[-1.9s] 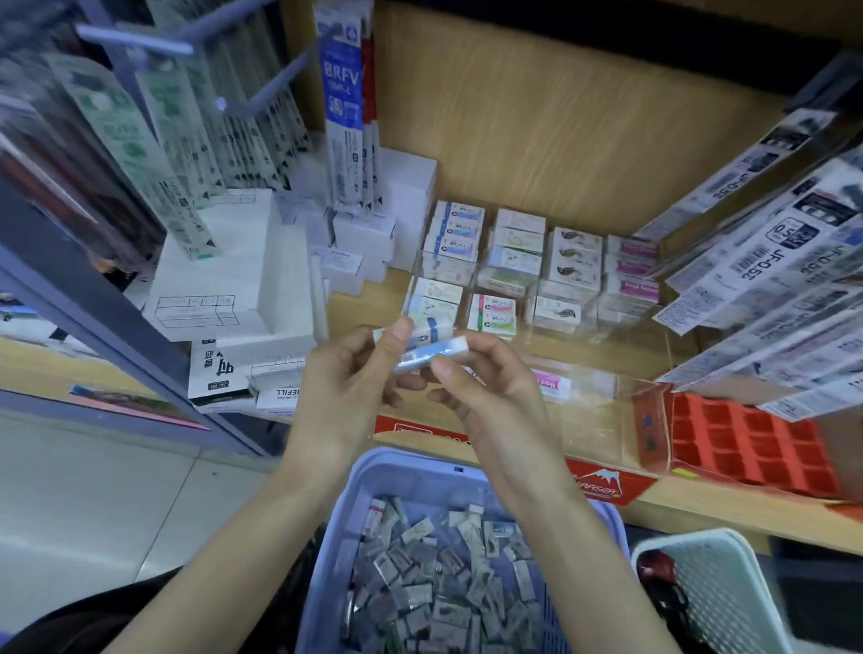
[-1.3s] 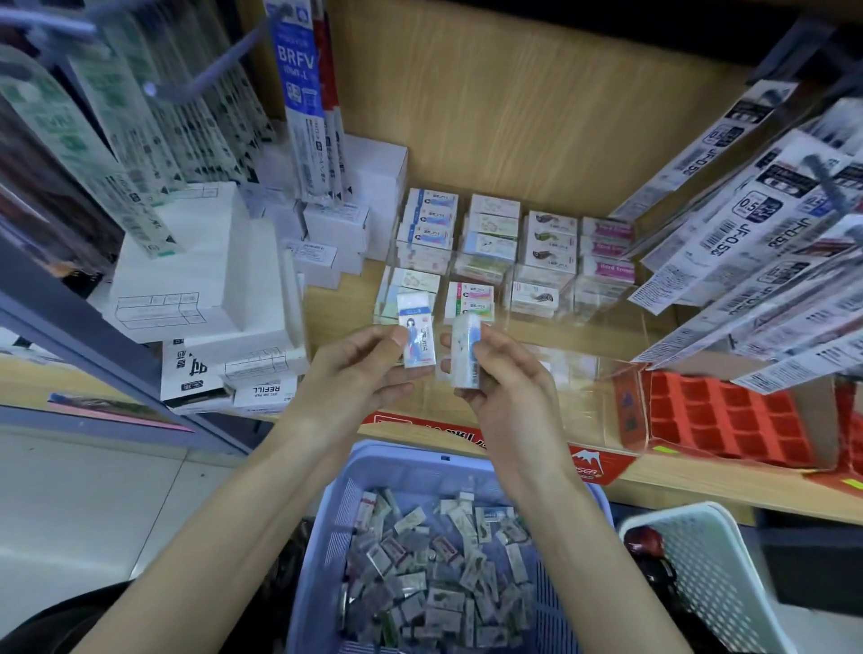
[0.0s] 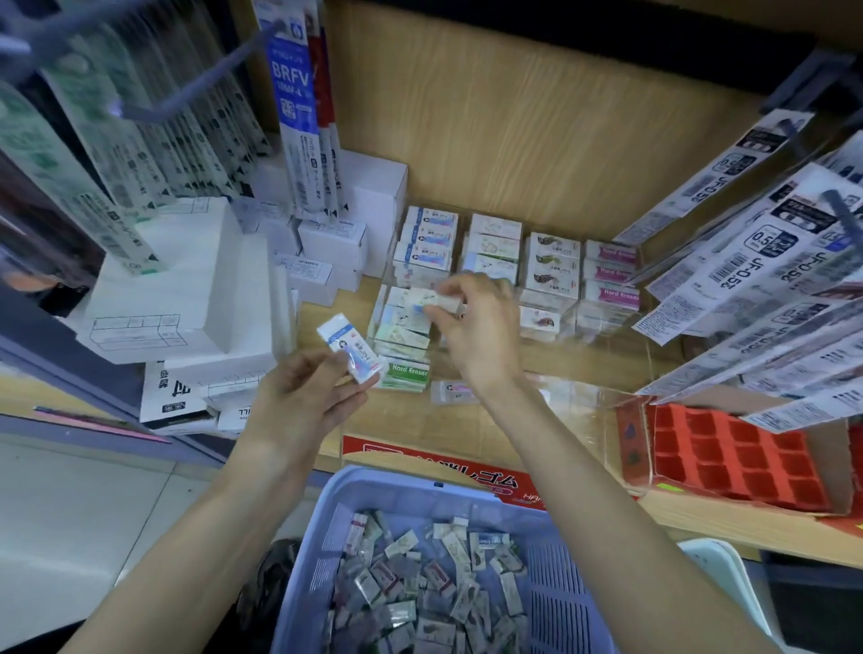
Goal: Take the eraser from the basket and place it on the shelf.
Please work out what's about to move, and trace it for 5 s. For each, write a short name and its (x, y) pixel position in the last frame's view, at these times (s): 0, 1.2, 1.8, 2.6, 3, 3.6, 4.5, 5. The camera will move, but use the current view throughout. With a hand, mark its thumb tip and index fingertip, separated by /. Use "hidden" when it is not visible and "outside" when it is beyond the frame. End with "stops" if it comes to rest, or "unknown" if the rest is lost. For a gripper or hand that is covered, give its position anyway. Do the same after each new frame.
white eraser with blue band: (351, 348) (521, 384) (478, 345) (464, 362) stops
white and pale blue eraser: (433, 302) (408, 317) stops
white eraser with green band: hidden hidden hidden hidden hidden hidden (421, 588) (549, 591)
left hand: (345, 352)/(355, 353) (489, 434)/(483, 392) (451, 433)/(360, 330) (415, 457)/(357, 363) (349, 611)/(328, 541) (332, 584)/(304, 525) (403, 574)/(401, 513) (537, 613)/(533, 554)
right hand: (426, 305)/(437, 291) (527, 405)/(532, 376) (478, 345)/(481, 327) (530, 425)/(519, 408) (426, 645)/(434, 601) (341, 639)/(359, 563) (410, 621)/(425, 548) (529, 616)/(545, 545)

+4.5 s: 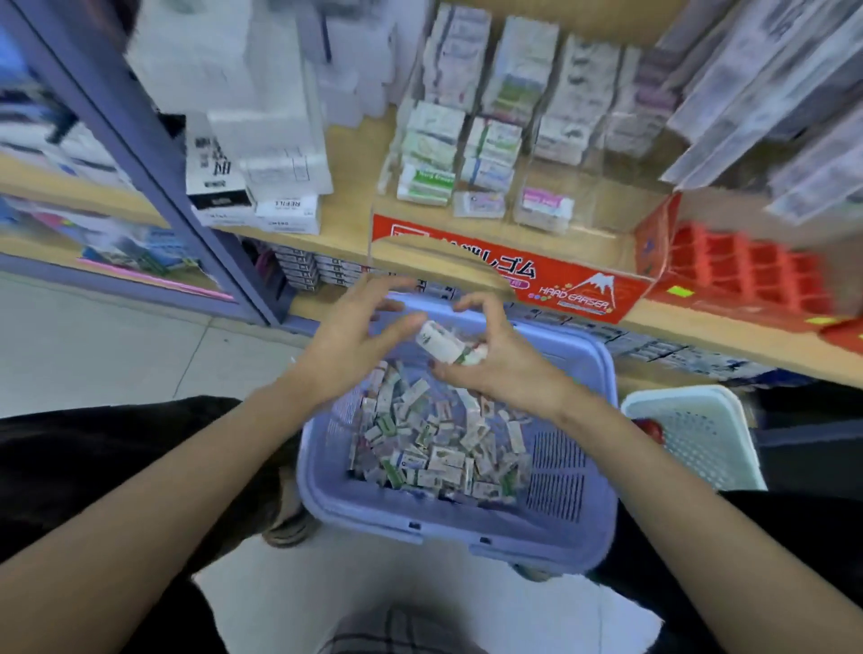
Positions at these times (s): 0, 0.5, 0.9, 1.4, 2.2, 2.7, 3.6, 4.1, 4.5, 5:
clear lilac eraser: hidden (553, 258) (589, 215) (584, 203) (489, 166) (479, 184) (472, 191) (478, 185) stops
white eraser with pink band: hidden (577, 272) (560, 238) (497, 189) (409, 139) (409, 142) (406, 130) (404, 130) (412, 127) (469, 127)
white eraser with green band: (441, 342) (557, 290) (558, 267) (496, 217) (418, 166) (417, 168) (416, 158) (413, 158) (421, 153) (481, 169)
left hand: (426, 314)/(423, 282) (546, 289)/(545, 269) (554, 251)/(554, 241) (486, 204)/(500, 203) (399, 149)/(413, 146) (401, 152)/(413, 148) (396, 142)/(409, 133) (394, 143)/(407, 135) (404, 142)/(415, 132) (453, 138)/(466, 154)
right hand: (430, 365)/(445, 313) (538, 314)/(557, 254) (585, 243)/(592, 207) (585, 222)/(609, 205) (478, 192)/(487, 137) (490, 175)/(494, 185) (505, 212)/(484, 199) (497, 225)/(469, 209) (488, 226)/(454, 208) (487, 156)/(499, 141)

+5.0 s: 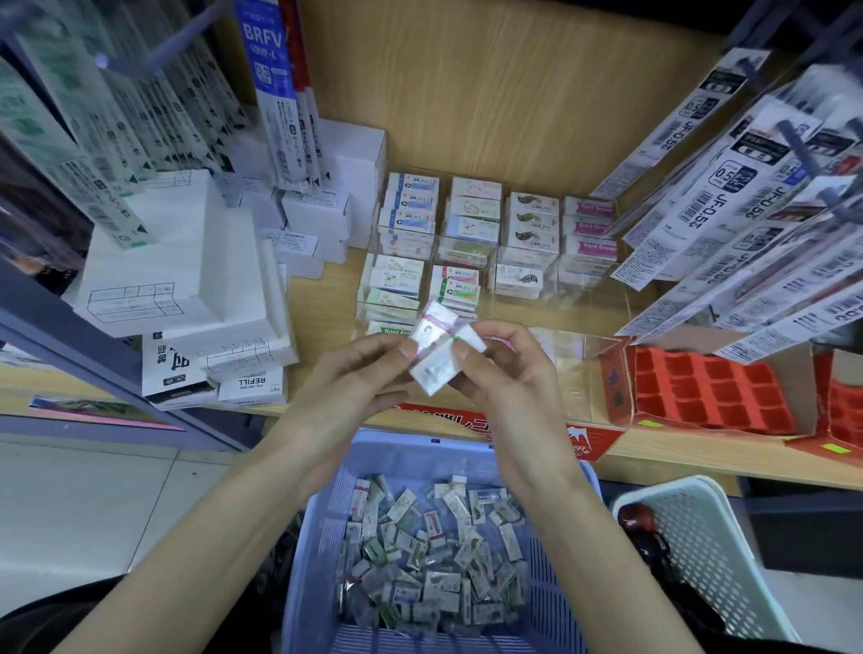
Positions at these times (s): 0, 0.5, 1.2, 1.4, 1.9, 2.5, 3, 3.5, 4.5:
white eraser with pink band: (431, 328) (426, 362) (456, 327) (476, 269) (458, 273) stops
white eraser with green band: (448, 360) (473, 391) (501, 349) (514, 283) (503, 285) (487, 287) (432, 320) (425, 321) (469, 282)
left hand: (417, 349)/(432, 346) (428, 379)/(429, 382) (429, 325)/(428, 313) (457, 364)/(404, 301) (427, 398)/(388, 320) (423, 389)/(377, 304) (416, 347)/(416, 329) (406, 333)/(386, 304) (399, 350)/(342, 292)
right hand: (453, 347)/(463, 332) (427, 392)/(435, 368) (465, 347)/(470, 309) (487, 283)/(495, 263) (488, 280)/(476, 272) (451, 299)/(479, 264) (443, 323)/(437, 312) (447, 332)/(455, 306) (469, 275)/(477, 258)

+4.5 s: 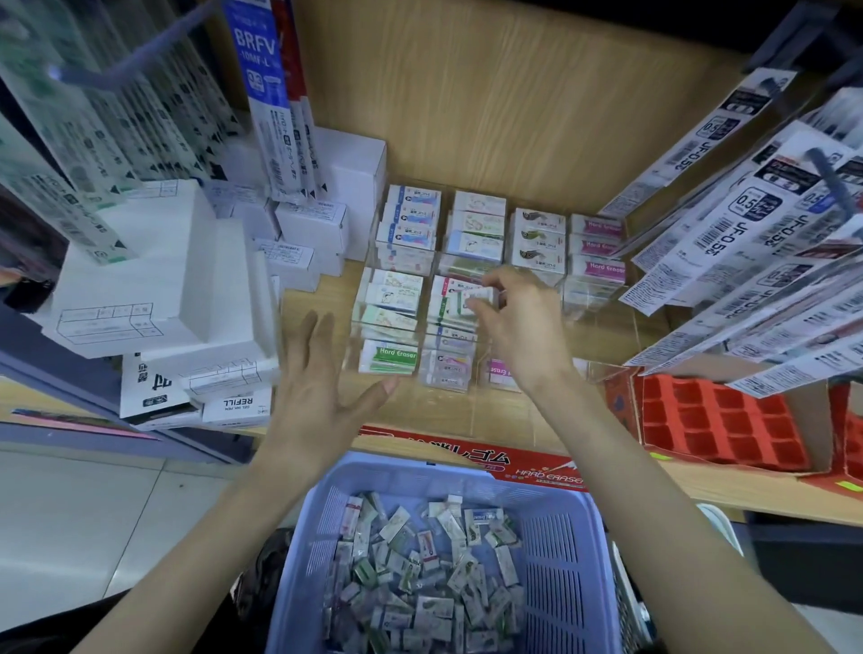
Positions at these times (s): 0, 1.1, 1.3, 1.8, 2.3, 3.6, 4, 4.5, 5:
white eraser with green band: hidden hidden hidden hidden hidden (447, 499) (472, 510) (481, 519) (504, 495)
pale green eraser: hidden hidden hidden hidden hidden (455, 529) (455, 560) (464, 574) (453, 533)
clear lilac eraser: hidden hidden hidden hidden hidden (538, 579) (534, 571) (541, 583) (561, 573)
wrapped white and green eraser: hidden hidden hidden hidden hidden hidden (575, 603) (576, 595) (597, 590)
left hand: (396, 376)/(337, 310) (345, 557)/(315, 503) (321, 541)/(298, 496) (319, 540)/(301, 501) (319, 540)/(302, 500) (443, 508)/(455, 509) (453, 497)/(486, 508) (475, 505)/(494, 518) (465, 485)/(471, 509)
right hand: (472, 295)/(481, 277) (396, 615)/(399, 569) (360, 625)/(374, 544) (336, 625)/(348, 563) (367, 583)/(373, 556) (499, 523)/(481, 504) (522, 519)/(507, 505) (508, 531)/(485, 512) (531, 513)/(520, 509)

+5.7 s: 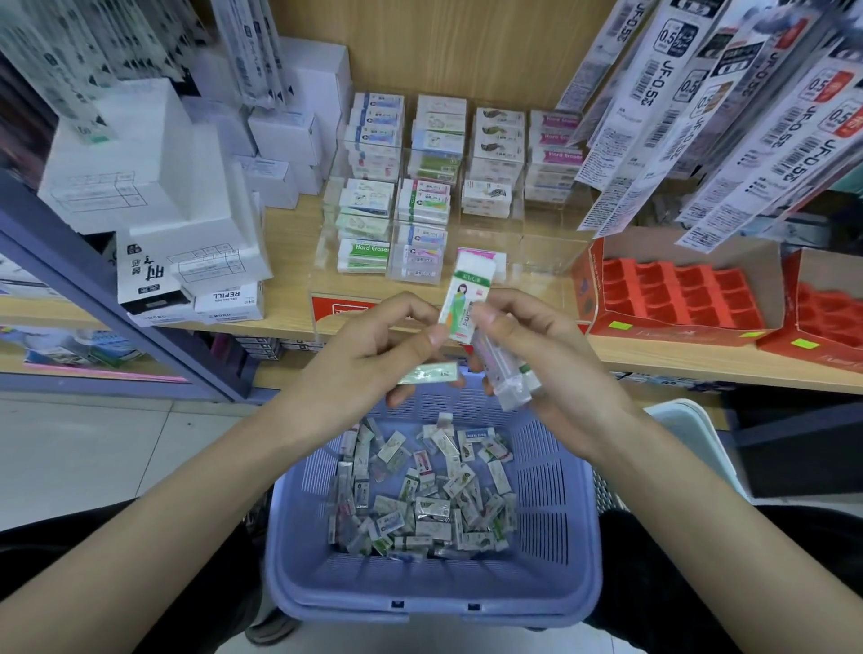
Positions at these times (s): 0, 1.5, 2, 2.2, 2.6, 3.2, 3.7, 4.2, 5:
white eraser with green band: (467, 295) (437, 288) (444, 275) (431, 263) (432, 275) (427, 230) (438, 182) (429, 188) (428, 188)
pale green eraser: (427, 373) (396, 333) (396, 331) (387, 315) (386, 325) (379, 278) (311, 229) (333, 231) (371, 216)
clear lilac eraser: (500, 368) (514, 368) (511, 339) (506, 356) (486, 355) (480, 299) hidden hidden (435, 252)
wrapped white and green eraser: (530, 380) (545, 377) (524, 324) (515, 303) (502, 305) (500, 251) (479, 180) (468, 178) (454, 232)
left hand: (448, 331)/(449, 338) (417, 285)/(414, 314) (416, 283)/(422, 312) (401, 268)/(421, 290) (402, 272)/(421, 293) (394, 228)/(401, 263) (339, 229)/(337, 208) (362, 238)/(350, 196) (389, 237)/(393, 186)
right hand: (475, 315)/(453, 309) (480, 319)/(465, 318) (486, 281)/(471, 265) (459, 297)/(462, 250) (441, 303)/(447, 259) (440, 255)/(450, 203) (448, 182)/(464, 160) (436, 192)/(454, 169) (409, 216)/(399, 194)

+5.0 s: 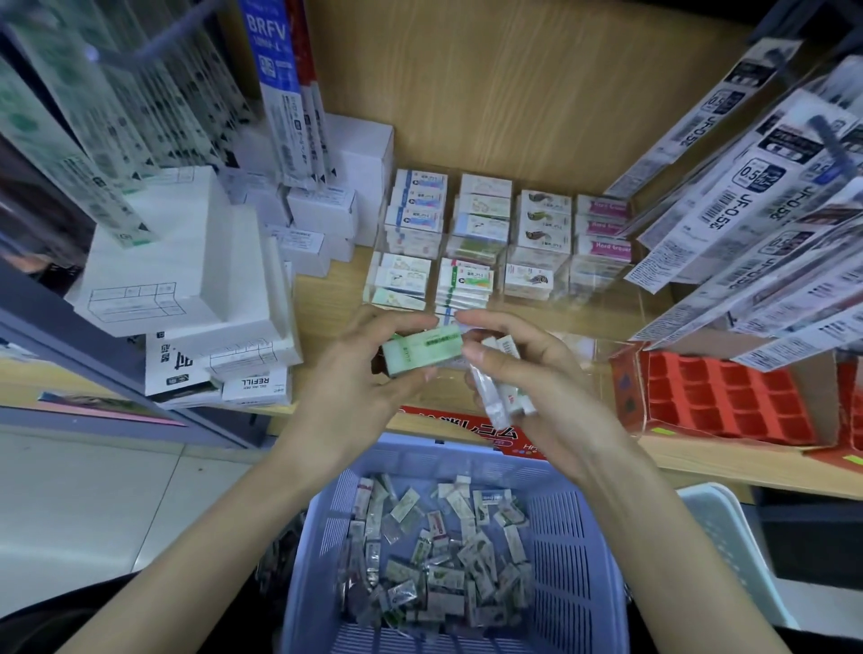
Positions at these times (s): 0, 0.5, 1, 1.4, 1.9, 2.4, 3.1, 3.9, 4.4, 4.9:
pale green eraser: (422, 349) (433, 386) (480, 402) (388, 350) (389, 339) (400, 295) (409, 305) stops
clear lilac eraser: (489, 395) (503, 439) (538, 462) (492, 423) (444, 382) (445, 338) (445, 274) (456, 309) (462, 342) (459, 346)
wrapped white and green eraser: (511, 375) (509, 393) (557, 424) (505, 385) (450, 343) (457, 305) (469, 288) (563, 384) (532, 367) (506, 352)
left hand: (439, 368)/(448, 318) (443, 408)/(453, 370) (385, 397)/(369, 343) (382, 398)/(357, 327) (378, 376)/(367, 315) (399, 315)/(405, 281) (405, 290)/(396, 262) (425, 310)/(437, 295) (439, 348)/(422, 302) (441, 356)/(429, 312)
right hand: (464, 358)/(452, 322) (455, 404)/(450, 366) (499, 419)/(503, 385) (391, 352)/(391, 332) (399, 351)/(407, 314) (416, 307)/(423, 277) (444, 235)/(426, 237) (524, 348)/(517, 324) (474, 350)/(484, 335) (465, 348)/(490, 340)

